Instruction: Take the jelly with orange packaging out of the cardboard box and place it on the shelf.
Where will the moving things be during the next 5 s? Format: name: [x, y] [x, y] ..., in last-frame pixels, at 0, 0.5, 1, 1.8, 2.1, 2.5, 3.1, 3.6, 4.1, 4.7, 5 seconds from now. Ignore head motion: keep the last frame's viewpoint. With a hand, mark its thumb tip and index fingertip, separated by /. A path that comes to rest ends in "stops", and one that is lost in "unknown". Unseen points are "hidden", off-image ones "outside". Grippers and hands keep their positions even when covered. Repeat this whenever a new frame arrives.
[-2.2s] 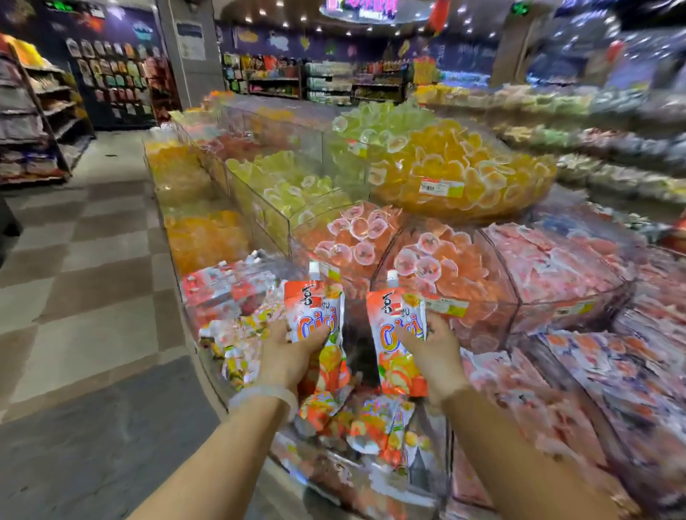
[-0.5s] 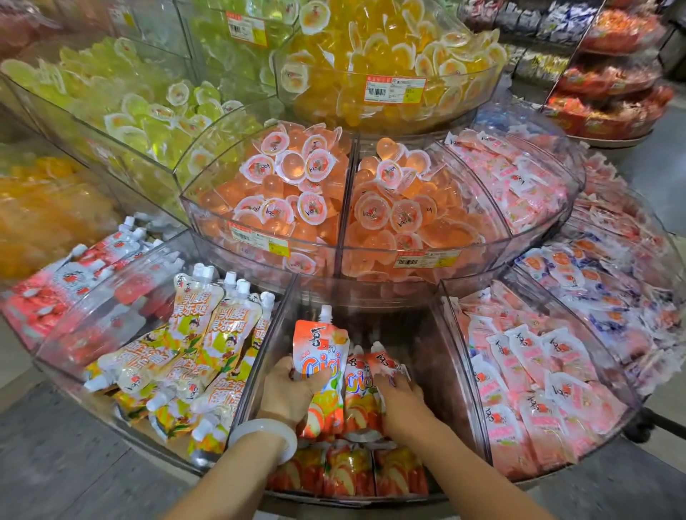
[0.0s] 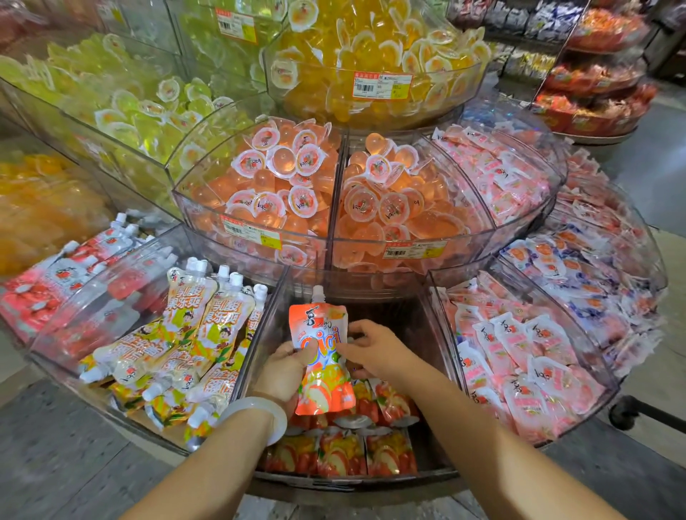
orange jelly pouch: [320, 357] [318, 372] [336, 394] [336, 394] hidden hidden hidden hidden hidden hidden hidden
left hand: [318, 346]/[319, 346] [323, 397]/[320, 368] [336, 365]/[328, 308] [650, 485]/[659, 387] outside outside outside outside outside outside outside
right hand: [332, 342]/[339, 333] [324, 404]/[323, 379] [356, 360]/[355, 316] [653, 483]/[683, 404] outside outside outside outside outside outside outside

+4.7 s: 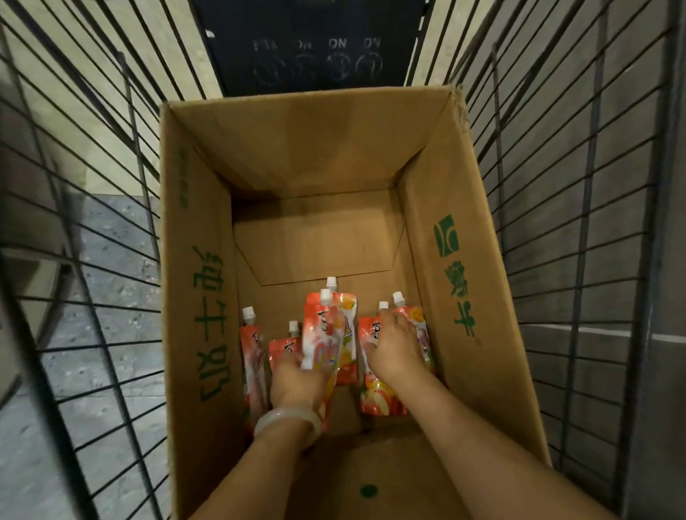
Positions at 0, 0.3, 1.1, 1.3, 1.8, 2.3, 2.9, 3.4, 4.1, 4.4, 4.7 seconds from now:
orange jelly pouch: [323, 343] [282, 352] [300, 333] [272, 340] hidden hidden hidden hidden hidden hidden hidden
orange jelly pouch: [345, 335] [326, 334] [374, 343] [384, 469] hidden hidden hidden hidden hidden hidden hidden
left hand: [325, 361]/[311, 361] [292, 361]/[273, 351] [316, 350]/[298, 333] [284, 385]/[257, 346] unknown
right hand: [368, 340]/[383, 310] [306, 337]/[347, 321] [355, 330]/[365, 296] [363, 356]/[364, 298] unknown

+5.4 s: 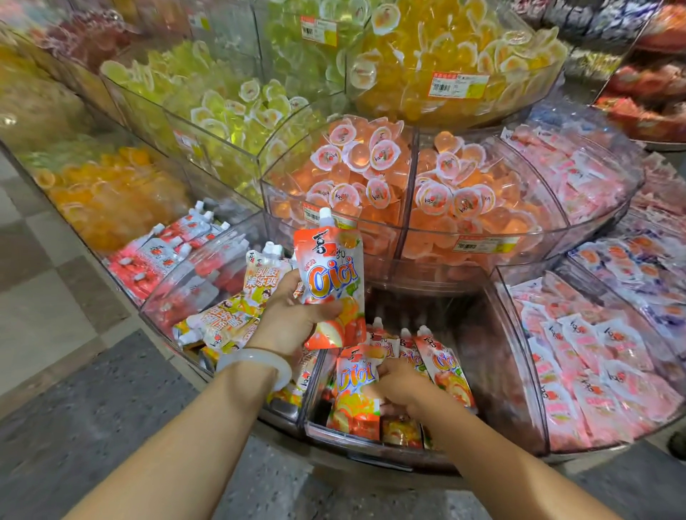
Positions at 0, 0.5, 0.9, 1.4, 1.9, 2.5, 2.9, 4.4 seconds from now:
orange jelly pouch: [331, 285] [334, 285] [335, 287] [397, 339] [399, 394] [412, 396] [412, 393] hidden
orange jelly pouch: [358, 390] [355, 390] [357, 390] [361, 412] [354, 368] [359, 393] [360, 410] hidden
left hand: [341, 310]/[328, 273] [346, 310]/[331, 273] [345, 313]/[331, 275] [390, 340]/[395, 327] [384, 375]/[370, 345] [382, 359]/[394, 348] [394, 349]/[399, 324] unknown
right hand: [363, 388]/[368, 375] [354, 392]/[364, 379] [372, 363]/[376, 361] [409, 314]/[399, 314] [407, 383]/[403, 378] [420, 391]/[417, 392] [436, 372]/[446, 374] unknown

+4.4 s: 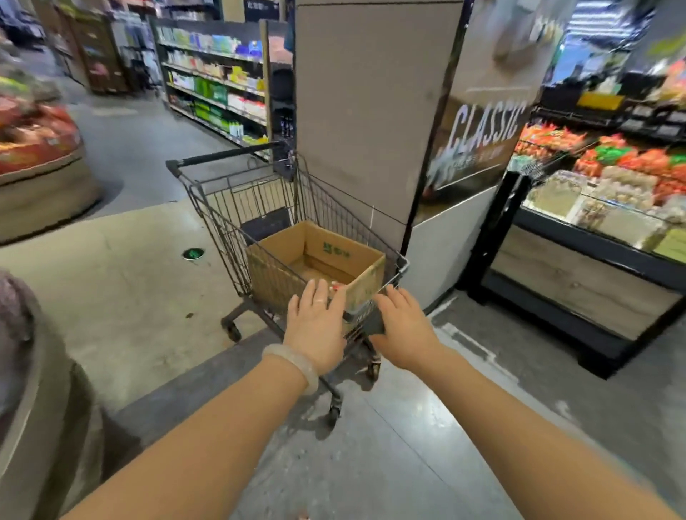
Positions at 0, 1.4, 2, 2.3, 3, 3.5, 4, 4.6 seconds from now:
orange jelly pouch: hidden [343, 272] [344, 299] [328, 302] [329, 299] [305, 232] [283, 202] [217, 488]
orange jelly pouch: hidden [351, 267] [350, 291] [342, 296] [352, 303] [318, 231] [286, 197] [139, 434]
left hand: [344, 328]/[342, 279] [326, 264]/[308, 261] [352, 296]/[348, 300] [331, 303]/[327, 308] [333, 298]/[325, 303] [309, 238]/[301, 236] [277, 217]/[261, 211] outside
right hand: [365, 333]/[371, 290] [334, 266]/[332, 258] [339, 284]/[342, 289] [337, 293]/[335, 287] [348, 299]/[345, 298] [316, 232]/[312, 229] [284, 204]/[270, 198] [138, 454]/[71, 452]

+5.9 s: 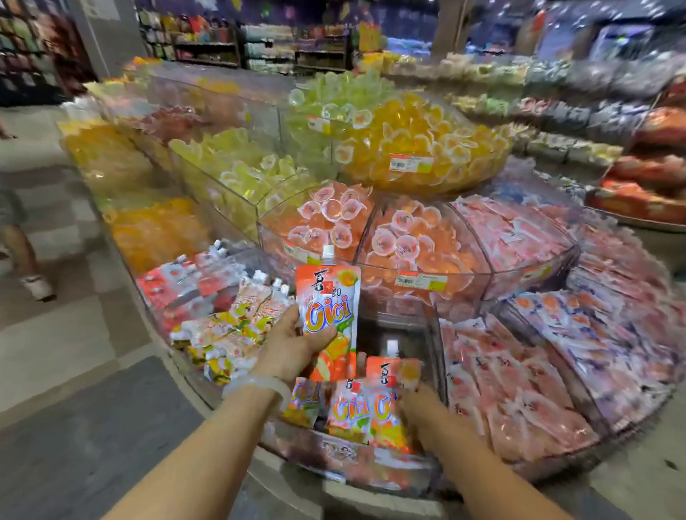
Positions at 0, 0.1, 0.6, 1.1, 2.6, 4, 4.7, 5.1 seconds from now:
orange jelly pouch: [328, 319] [330, 317] [340, 318] [335, 315] [344, 322] stops
left hand: [334, 332]/[328, 317] [336, 329]/[330, 311] [345, 334]/[342, 314] [341, 326]/[338, 304] [322, 287]/[343, 314] [643, 491]/[652, 411] unknown
right hand: [396, 399]/[391, 392] [387, 402]/[396, 399] [412, 390]/[402, 357] [392, 374]/[392, 365] [354, 315]/[352, 325] [653, 507]/[685, 432] unknown

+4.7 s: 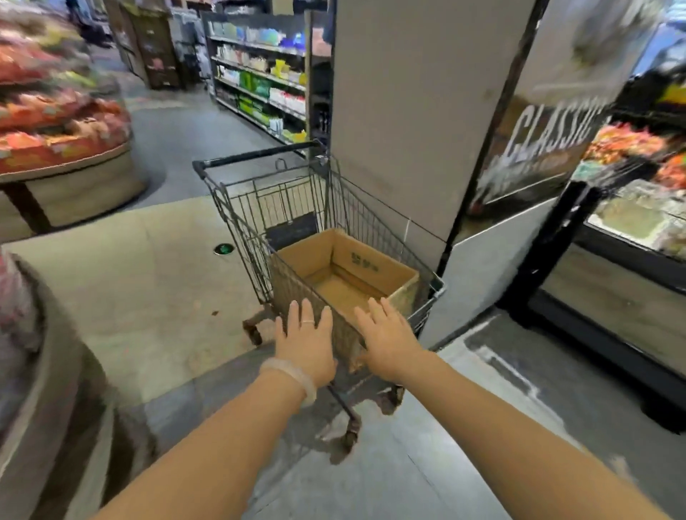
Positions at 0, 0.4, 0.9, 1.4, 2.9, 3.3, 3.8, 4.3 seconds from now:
orange jelly pouch: hidden [350, 334] [350, 334] [350, 334] [353, 289] [344, 231] [250, 295] hidden
orange jelly pouch: hidden hidden [344, 301] [322, 324] [338, 305] [327, 242] [215, 350] hidden
left hand: [335, 346]/[325, 298] [346, 263]/[343, 232] [344, 271]/[334, 267] [341, 313]/[319, 319] [339, 298]/[335, 300] [332, 247]/[323, 244] [229, 345]/[202, 341] unknown
right hand: [359, 350]/[354, 302] [376, 260]/[370, 234] [361, 266]/[357, 258] [353, 318]/[355, 317] [352, 294]/[349, 293] [341, 236]/[334, 234] [240, 303]/[216, 297] unknown

